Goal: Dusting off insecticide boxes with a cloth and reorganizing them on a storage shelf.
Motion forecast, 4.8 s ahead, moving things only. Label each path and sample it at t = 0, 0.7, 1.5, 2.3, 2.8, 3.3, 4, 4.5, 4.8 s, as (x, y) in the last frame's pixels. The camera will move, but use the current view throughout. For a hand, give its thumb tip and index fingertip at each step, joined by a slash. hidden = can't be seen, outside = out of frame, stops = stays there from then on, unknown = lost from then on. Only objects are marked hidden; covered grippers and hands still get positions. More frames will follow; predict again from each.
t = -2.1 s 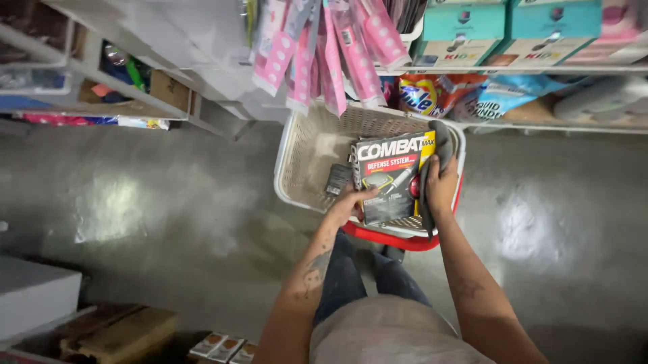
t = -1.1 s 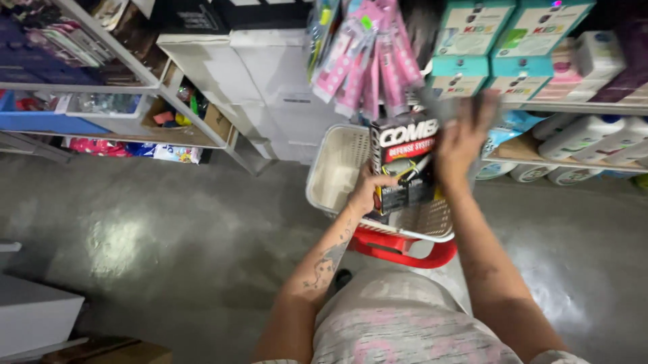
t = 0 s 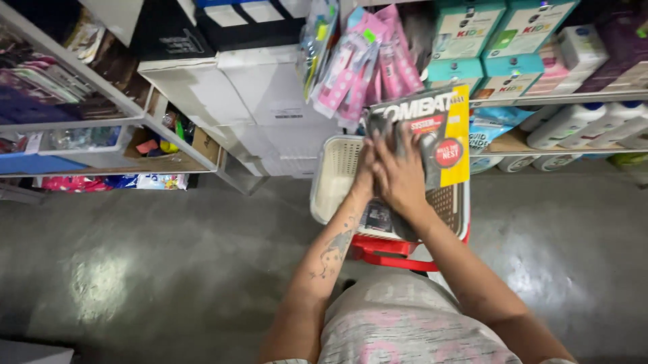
gray cleaning cloth: (395, 152) (502, 116) (524, 161) (506, 74) (517, 117) (459, 118) (481, 143) (585, 172) (527, 114)
black and yellow Combat Max box: (420, 144) (488, 143) (500, 110) (447, 121) (467, 129) (476, 118) (477, 104) (518, 125) (515, 120)
left hand: (369, 139)/(384, 141) (429, 123)/(442, 125) (521, 144)/(483, 100) (416, 140)/(418, 140) (428, 139)/(431, 138) (433, 124)/(438, 127) (459, 94)/(473, 110) (471, 117)/(457, 92) (476, 105)/(468, 101)
right hand: (378, 154)/(382, 132) (469, 101)/(472, 72) (513, 149)/(529, 122) (500, 85)/(525, 48) (549, 79)/(555, 69) (448, 108)/(469, 72) (461, 108)/(506, 69) (573, 114)/(588, 82) (557, 70)/(588, 40)

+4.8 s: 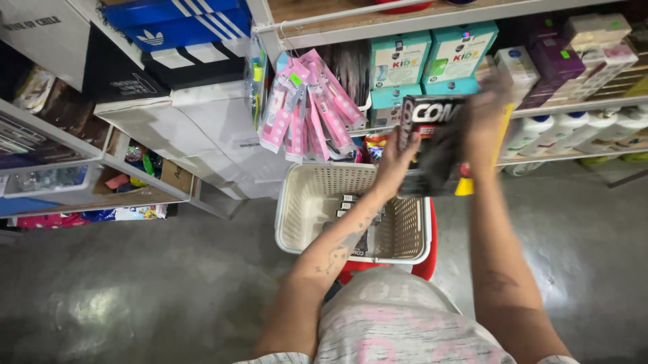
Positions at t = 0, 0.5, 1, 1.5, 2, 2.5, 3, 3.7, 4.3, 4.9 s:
gray cleaning cloth: (456, 142) (428, 134) (421, 140) (438, 121) (418, 105) (412, 122) (412, 126) (487, 136) outside outside
black and yellow Combat Max box: (451, 145) (425, 105) (431, 126) (422, 144) (428, 147) (429, 150) (423, 148) (441, 100) outside outside
left hand: (412, 134)/(409, 128) (383, 96)/(373, 99) (388, 112)/(377, 105) (405, 136)/(397, 126) (375, 127)/(386, 126) (382, 126)/(385, 120) (379, 118)/(383, 122) (344, 85)/(356, 75) outside outside
right hand: (474, 100)/(495, 74) (396, 158)/(413, 132) (404, 149)/(402, 121) (434, 79)/(434, 74) (395, 107)/(394, 82) (384, 121)/(386, 95) (387, 130)/(391, 106) (485, 109)/(519, 79) outside outside

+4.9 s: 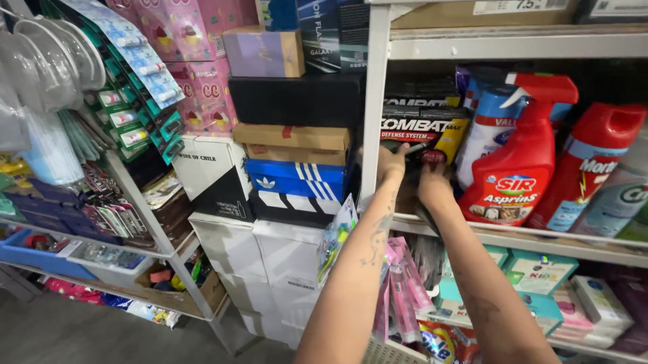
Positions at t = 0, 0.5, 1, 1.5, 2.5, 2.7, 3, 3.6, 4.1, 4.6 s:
gray cleaning cloth: (425, 202) (424, 199) (426, 193) (428, 193) outside outside outside outside outside outside
left hand: (407, 146)/(371, 145) (404, 163)/(382, 133) (398, 167)/(380, 138) (393, 159)/(380, 135) outside outside outside outside outside outside
right hand: (427, 182)/(428, 163) (422, 176)/(429, 143) (431, 166)/(441, 152) (431, 173)/(438, 158) outside outside outside outside outside outside

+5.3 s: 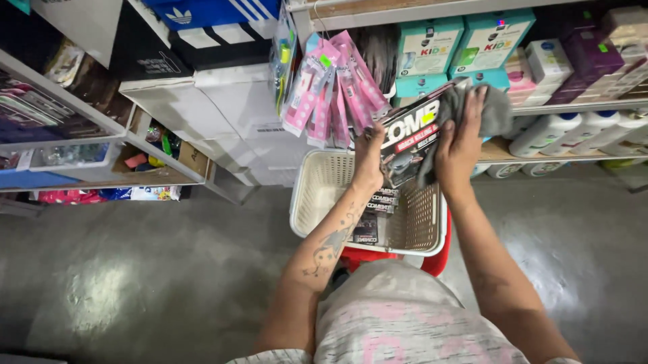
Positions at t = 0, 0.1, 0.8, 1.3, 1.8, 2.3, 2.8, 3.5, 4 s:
gray cleaning cloth: (468, 116) (449, 116) (466, 108) (429, 128) (483, 92) (476, 119) (443, 120) (499, 148) (468, 118)
black Combat roach bait box: (420, 133) (433, 142) (432, 134) (441, 120) (433, 137) (439, 135) (446, 139) (456, 123) (433, 166)
left hand: (390, 119)/(389, 132) (418, 138)/(406, 126) (415, 118)/(411, 104) (384, 115)/(391, 122) (393, 113)/(390, 120) (389, 102)/(392, 113) (396, 113)/(407, 130) (427, 125)/(408, 118) (401, 121)/(423, 130)
right hand: (443, 127)/(459, 97) (421, 138)/(421, 113) (431, 129)/(451, 98) (401, 153)/(409, 124) (446, 102)/(461, 74) (449, 123)/(463, 94) (416, 128)/(424, 101) (484, 134)/(510, 111) (460, 117)/(461, 80)

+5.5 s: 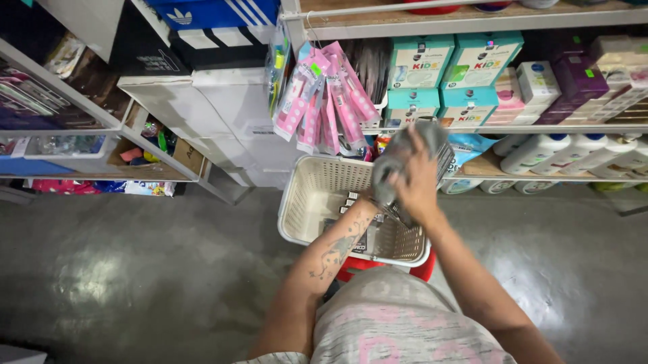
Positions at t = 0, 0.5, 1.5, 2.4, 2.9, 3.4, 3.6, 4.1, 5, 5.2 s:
gray cleaning cloth: (403, 162) (396, 170) outside outside outside outside (423, 33) (393, 240) (410, 222) (426, 208)
black Combat roach bait box: (415, 177) (409, 151) outside outside outside outside hidden hidden hidden hidden
black Combat roach bait box: (347, 235) (347, 235) (347, 235) (347, 235) (347, 235) (347, 235) (347, 235) (347, 235) (384, 219) (392, 204)
left hand: (407, 154)/(414, 136) (386, 140)/(405, 136) outside outside outside outside (417, 39)/(416, 0) (370, 234)/(358, 225) (373, 211)/(362, 208) (373, 197)/(365, 195)
right hand: (396, 164)/(405, 134) (379, 205)/(386, 164) outside outside outside outside (409, 52)/(426, 4) (398, 229)/(403, 225) (412, 219)/(412, 215) (427, 196)/(428, 196)

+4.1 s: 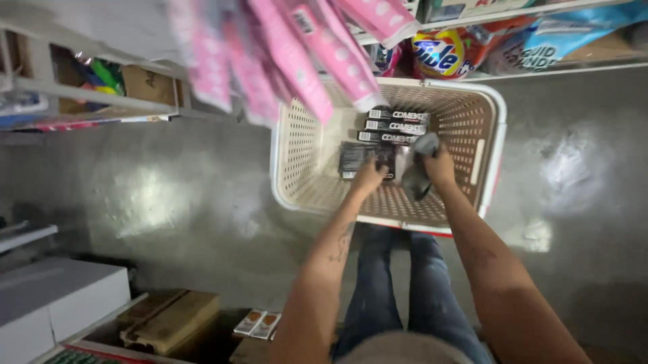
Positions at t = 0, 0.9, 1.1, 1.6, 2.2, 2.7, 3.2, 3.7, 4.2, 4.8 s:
gray cleaning cloth: (419, 167) (443, 142) (463, 137) (441, 153) (555, 125) (431, 240) (261, 234) (293, 156) (291, 168) (488, 126)
black Combat roach bait box: (367, 162) (404, 148) (410, 142) (478, 131) (468, 207) (490, 175) (394, 134) (385, 136) (410, 132) (453, 113)
left hand: (388, 165)/(373, 153) (388, 141)/(375, 135) (382, 133)/(374, 125) (426, 174)/(425, 129) (431, 194)/(433, 151) (409, 170)/(413, 153) (310, 101)/(344, 98) (279, 89)/(318, 70) (283, 84)/(328, 56) (282, 58)/(369, 48)
right hand: (425, 153)/(433, 146) (446, 138)/(445, 131) (465, 121)/(468, 115) (441, 165)/(443, 105) (518, 150)/(543, 118) (388, 234)/(390, 208) (259, 274)/(246, 158) (287, 123)/(245, 81) (270, 156)/(253, 95) (491, 142)/(476, 73)

